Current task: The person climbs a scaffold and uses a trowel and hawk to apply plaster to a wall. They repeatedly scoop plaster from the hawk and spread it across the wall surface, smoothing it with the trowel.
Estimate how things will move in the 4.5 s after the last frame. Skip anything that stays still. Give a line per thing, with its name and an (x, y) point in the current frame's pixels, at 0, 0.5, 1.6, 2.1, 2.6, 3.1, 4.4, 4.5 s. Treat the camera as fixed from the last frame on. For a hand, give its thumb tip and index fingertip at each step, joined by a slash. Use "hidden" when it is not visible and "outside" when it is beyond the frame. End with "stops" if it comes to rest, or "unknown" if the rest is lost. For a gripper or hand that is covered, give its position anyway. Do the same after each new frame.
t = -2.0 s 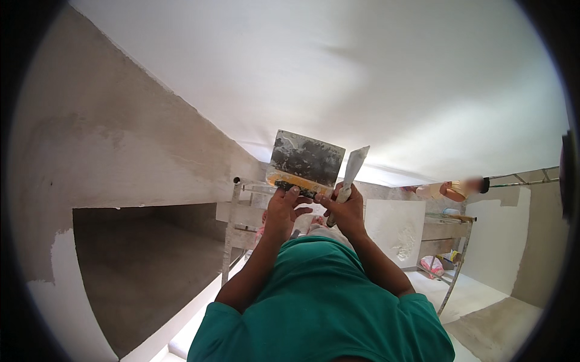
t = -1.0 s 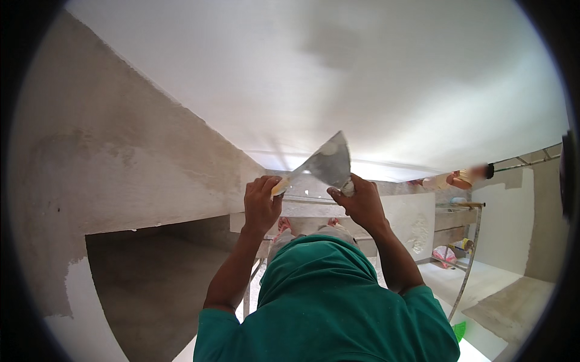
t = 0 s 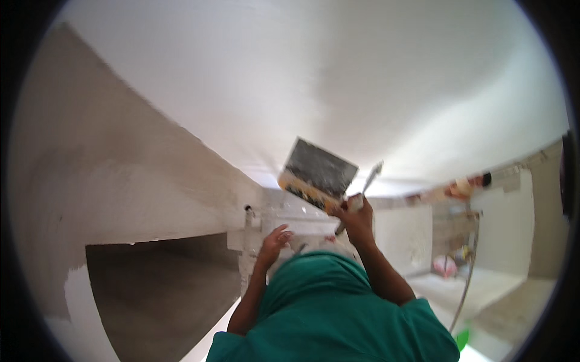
wide trowel with yellow and black handle: (318, 175) (277, 189) (260, 268) (252, 275) (248, 267) (203, 232) hidden hidden
triangular putty knife with white handle: (370, 181) (362, 177) (358, 225) (361, 225) (365, 224) (369, 227) (285, 195) (285, 194)
left hand: (289, 237)/(290, 227) (277, 193)/(271, 197) (270, 282)/(260, 283) (258, 281)/(251, 281) (250, 275)/(246, 274) (207, 241)/(203, 232) unknown
right hand: (333, 209)/(347, 205) (354, 201)/(359, 193) (361, 246)/(366, 238) (358, 247)/(361, 238) (358, 244)/(362, 235) (359, 239)/(362, 230) (290, 216)/(295, 211) (290, 215)/(295, 211)

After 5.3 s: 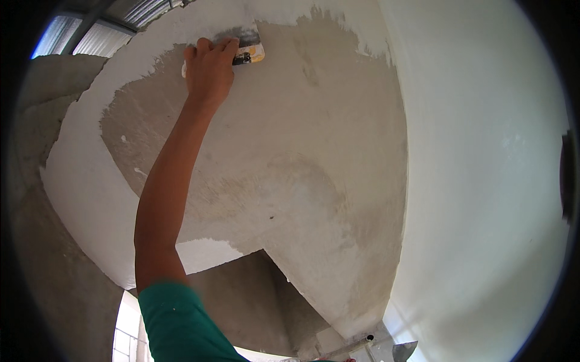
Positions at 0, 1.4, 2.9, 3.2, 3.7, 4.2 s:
wide trowel with yellow and black handle: (234, 48) (320, 287) outside outside outside hidden
triangular putty knife with white handle: (403, 351) (407, 352) outside outside hidden hidden
left hand: (215, 55)/(229, 39) (305, 297)/(314, 286) outside outside outside unknown

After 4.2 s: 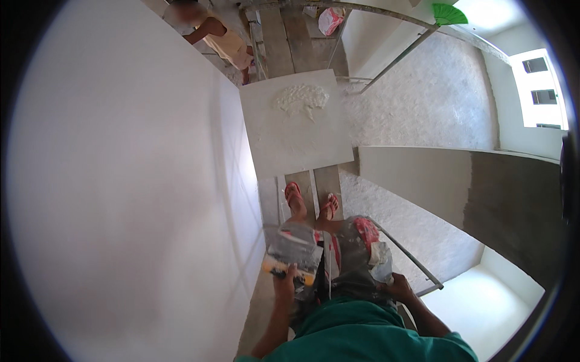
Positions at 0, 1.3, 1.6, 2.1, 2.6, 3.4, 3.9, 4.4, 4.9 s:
wide trowel with yellow and black handle: (293, 255) (280, 117) (288, 121) (298, 125) (300, 131) (301, 125) (303, 128) (293, 115) (315, 126)
triangular putty knife with white handle: (382, 263) (338, 115) (337, 116) (339, 116) (341, 116) (340, 116) (339, 116) (324, 121) (330, 122)
left hand: (293, 264)/(292, 261) (273, 124)/(275, 119) (280, 126)/(282, 122) (289, 126)/(294, 122) (290, 132)/(294, 127) (292, 125)/(297, 121) (295, 129)/(299, 126) (293, 121)/(288, 112) (309, 130)/(315, 122)
right hand: (379, 286)/(382, 278) (333, 128)/(338, 131) (333, 128)/(338, 131) (335, 127)/(341, 130) (337, 128)/(341, 130) (338, 128)/(343, 130) (338, 128)/(343, 129) (331, 135)/(333, 132) (334, 134)/(336, 130)

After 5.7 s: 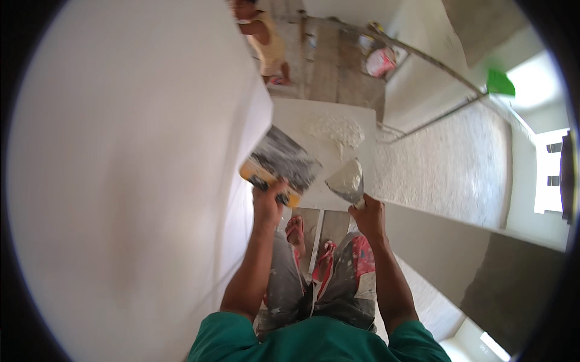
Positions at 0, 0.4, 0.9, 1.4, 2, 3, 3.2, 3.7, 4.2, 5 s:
wide trowel with yellow and black handle: (281, 167) (209, 298) (222, 353) outside hidden hidden hidden hidden hidden hidden
triangular putty knife with white handle: (349, 184) (328, 183) (215, 207) (128, 316) hidden (44, 225) (27, 212) hidden hidden hidden
left hand: (281, 185)/(274, 173) (216, 303)/(216, 304) (225, 355)/(230, 355) outside unknown
right hand: (348, 210)/(355, 204) (348, 209)/(347, 195) (255, 221)/(259, 205) (168, 345)/(152, 312) unknown

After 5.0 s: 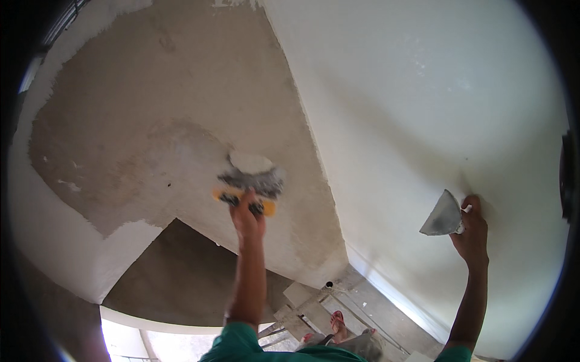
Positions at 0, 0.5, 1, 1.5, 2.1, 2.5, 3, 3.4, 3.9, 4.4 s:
wide trowel with yellow and black handle: (249, 184) (229, 11) (230, 21) (221, 35) (276, 113) (229, 22) (253, 62) (288, 132) (298, 234) (338, 290)
triangular putty knife with white handle: (444, 217) (440, 224) (428, 199) (428, 194) (426, 195) (426, 196) (427, 194) (424, 194) (430, 165) (416, 330)
left hand: (248, 189)/(238, 179) (231, 19)/(236, 2) (234, 27)/(235, 18) (244, 34)/(244, 30) (275, 120)/(277, 106) (225, 26)/(234, 14) (254, 67)/(255, 56) (290, 138)/(291, 131) (297, 244)/(288, 237) (332, 291)/(331, 286)
right hand: (453, 224)/(457, 221) (453, 235)/(459, 227) (443, 208)/(445, 199) (442, 202)/(443, 191) (441, 204)/(443, 191) (442, 211)/(444, 195) (443, 204)/(444, 191) (442, 205)/(442, 188) (441, 191)/(444, 186) (412, 350)/(416, 344)

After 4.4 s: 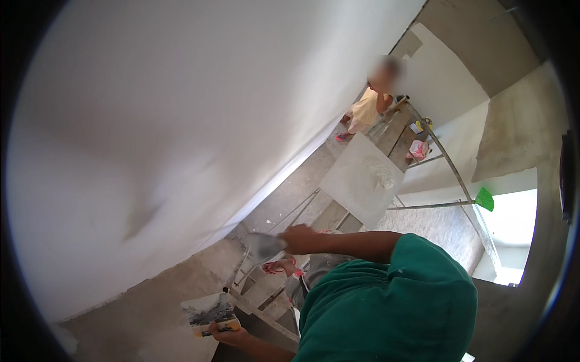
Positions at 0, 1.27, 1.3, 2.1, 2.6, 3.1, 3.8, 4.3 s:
wide trowel with yellow and black handle: (210, 314) (224, 288) (224, 288) (229, 285) (238, 306) (251, 301) (266, 327) (236, 337)
triangular putty knife with white handle: (264, 245) (307, 231) (308, 231) (311, 233) (262, 263) (249, 273) (219, 290) (214, 310)
left hand: (210, 323)/(207, 317) (228, 303)/(219, 291) (227, 303)/(219, 290) (242, 301)/(234, 294) (260, 312)/(237, 309) (259, 309)/(245, 305) (275, 343)/(261, 333) (249, 353)/(237, 342)
right hand: (286, 250)/(281, 244) (333, 240)/(322, 221) (334, 240)/(322, 221) (336, 246)/(325, 221) (299, 260)/(271, 241) (282, 266)/(248, 255) (251, 292)/(230, 287) (242, 300)/(218, 305)

